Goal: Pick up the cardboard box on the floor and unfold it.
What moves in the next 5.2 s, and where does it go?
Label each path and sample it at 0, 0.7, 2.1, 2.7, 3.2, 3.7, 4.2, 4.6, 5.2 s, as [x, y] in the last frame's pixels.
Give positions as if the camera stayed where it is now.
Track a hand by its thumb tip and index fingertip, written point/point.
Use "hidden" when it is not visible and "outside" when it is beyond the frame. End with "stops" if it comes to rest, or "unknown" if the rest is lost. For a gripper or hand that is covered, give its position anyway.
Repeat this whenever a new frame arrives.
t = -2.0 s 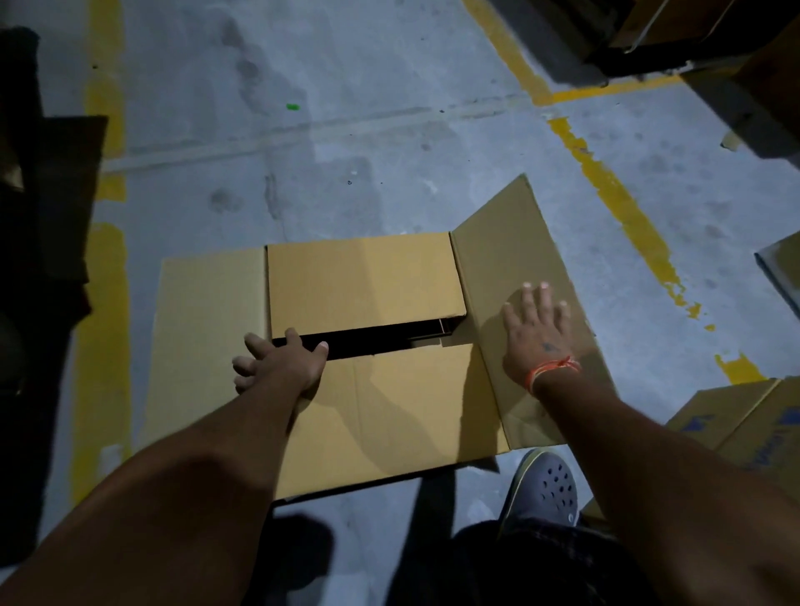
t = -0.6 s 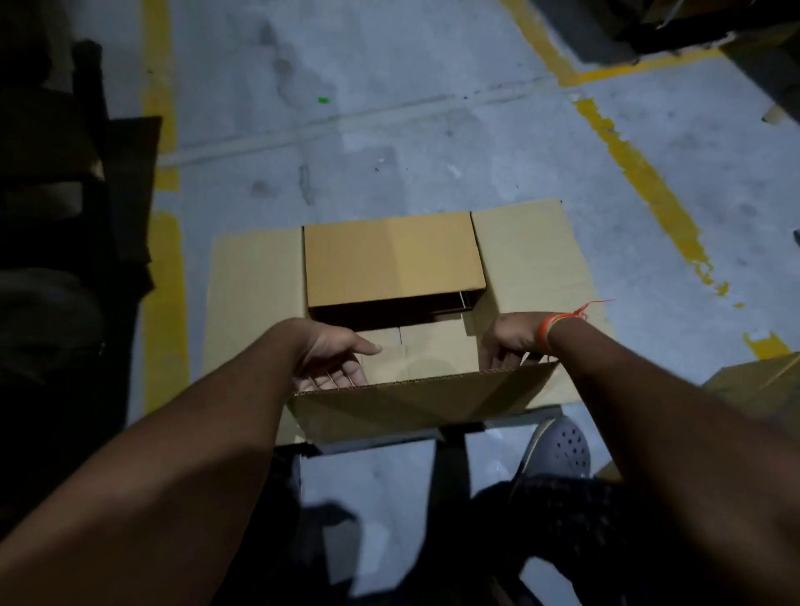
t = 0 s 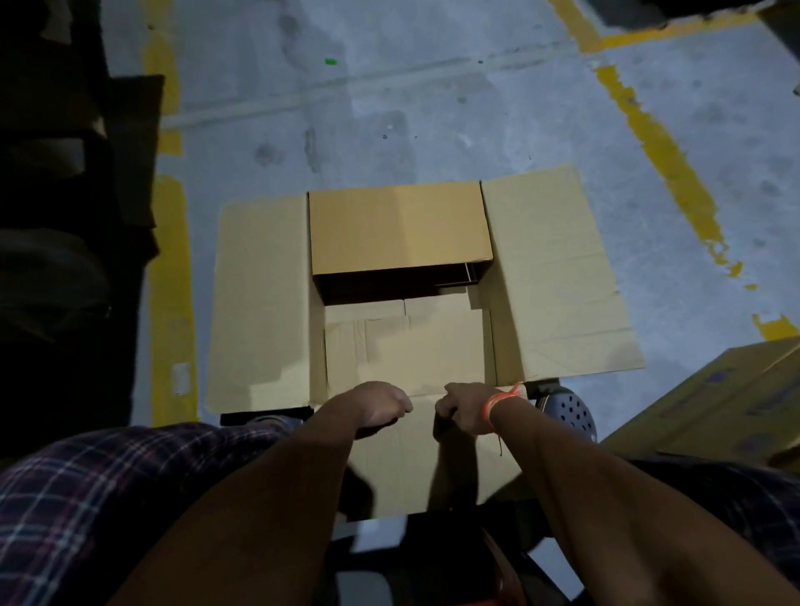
brown Flipkart cardboard box: [406, 319] [407, 296] [404, 295] [409, 268] [396, 244] [422, 247] [459, 239] [465, 214] [421, 233]
left hand: [397, 412]/[410, 413] [374, 320]/[377, 317] [313, 320]/[314, 272] [305, 258]/[317, 209] [225, 260]/[225, 179] [254, 241]/[261, 163] [272, 233]/[290, 146] [282, 208]/[294, 133] [271, 238]/[286, 182]
right hand: [467, 419]/[447, 425] [438, 305]/[434, 295] [411, 363]/[415, 320] [370, 324]/[372, 270] [303, 386]/[320, 363] [318, 367]/[333, 350] [335, 216]/[351, 195] [363, 164]/[378, 108] [410, 343]/[416, 304]

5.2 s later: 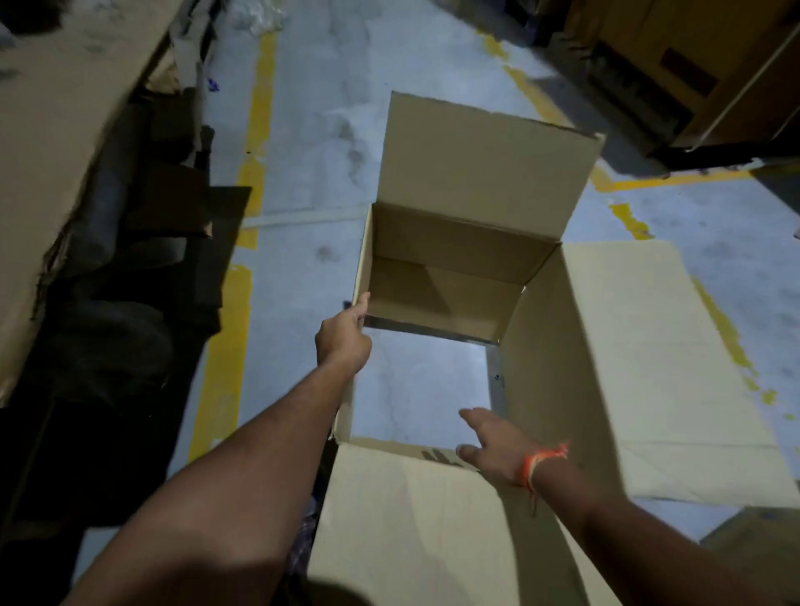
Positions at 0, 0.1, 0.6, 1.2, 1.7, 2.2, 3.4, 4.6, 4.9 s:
brown Flipkart cardboard box: [475, 344] [477, 344] [460, 376] [463, 355] [471, 365] [467, 362] [492, 387] [477, 377] [484, 382]
left hand: [347, 336]/[364, 292] [351, 343]/[367, 297] [340, 469]/[313, 424] [403, 417]/[360, 371] [429, 384]/[397, 335] [435, 389]/[404, 331] [437, 371]/[435, 321] [357, 336]/[347, 358] [371, 329]/[373, 334]
right hand: [459, 445]/[464, 406] [471, 446]/[477, 416] [501, 467]/[504, 467] [491, 449]/[493, 458] [452, 466]/[456, 464] [544, 449]/[531, 416] [589, 400]/[577, 376] [591, 401]/[581, 384] [579, 404]/[559, 385]

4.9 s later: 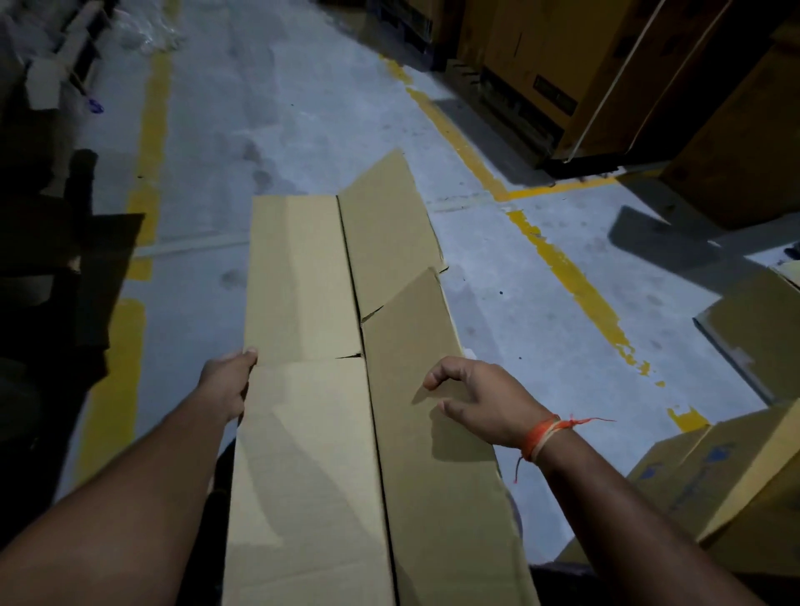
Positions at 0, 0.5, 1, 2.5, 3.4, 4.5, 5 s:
brown Flipkart cardboard box: [369, 394] [365, 378] [382, 384] [341, 394] [334, 416] [337, 408] [344, 362]
left hand: [257, 354]/[263, 359] [337, 285]/[298, 292] [339, 325]/[347, 303] [264, 349]/[267, 317] [255, 402]/[261, 365] [262, 403]/[265, 364] [265, 357]/[272, 318]
right hand: [447, 402]/[427, 387] [323, 470]/[328, 349] [301, 447]/[341, 357] [413, 406]/[426, 390] [411, 395]/[436, 383] [410, 386]/[420, 340] [417, 344]/[415, 304]

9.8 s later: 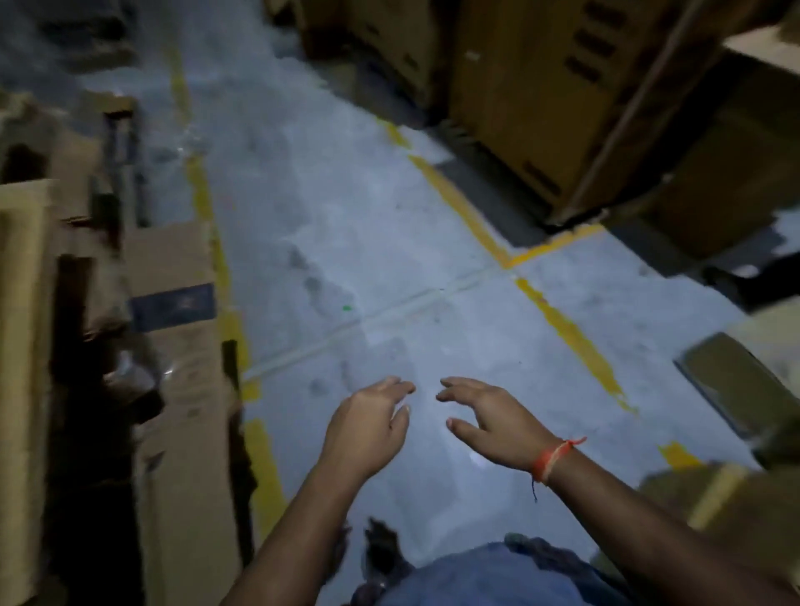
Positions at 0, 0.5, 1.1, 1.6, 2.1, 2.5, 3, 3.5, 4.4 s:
brown Flipkart cardboard box: hidden outside outside outside outside [755, 464] [497, 429] [476, 491] [460, 533]
left hand: [408, 404]/[414, 386] [701, 453]/[702, 441] outside outside outside [689, 468]/[667, 392] [469, 468]/[430, 424] [457, 529]/[419, 484] [437, 574]/[394, 529]
right hand: [449, 422]/[439, 397] [740, 495]/[722, 464] outside outside outside outside [545, 481]/[566, 430] [518, 522]/[530, 478] [498, 561]/[505, 509]

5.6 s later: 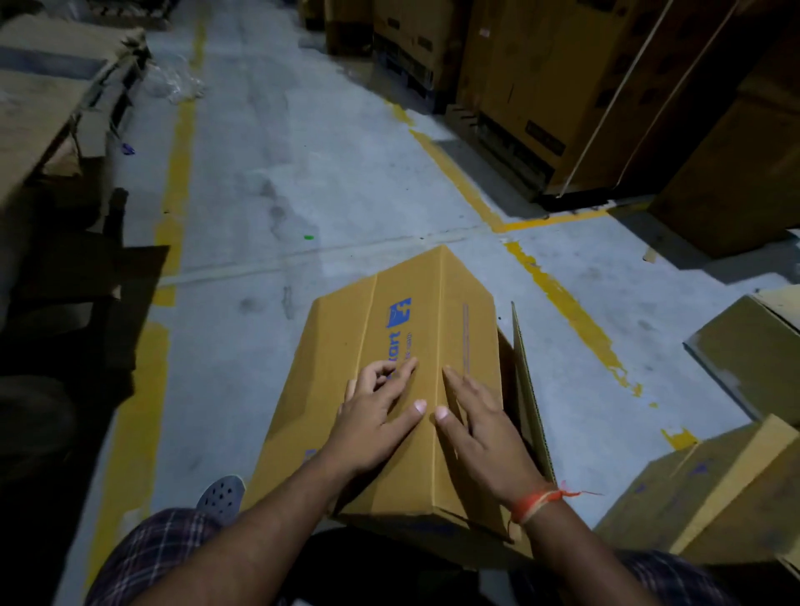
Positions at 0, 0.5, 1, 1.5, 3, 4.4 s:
brown Flipkart cardboard box: [406, 400] [417, 396] [451, 387] [368, 348] [407, 405] [396, 400]
left hand: [422, 403]/[414, 357] [372, 399]/[366, 379] [348, 366]/[351, 348] [271, 344]/[275, 309] [388, 407]/[370, 383] [341, 373]/[341, 397]
right hand: [438, 406]/[448, 362] [472, 421]/[456, 374] [516, 409]/[512, 362] [432, 388]/[432, 350] [534, 454]/[494, 397] [460, 389]/[467, 405]

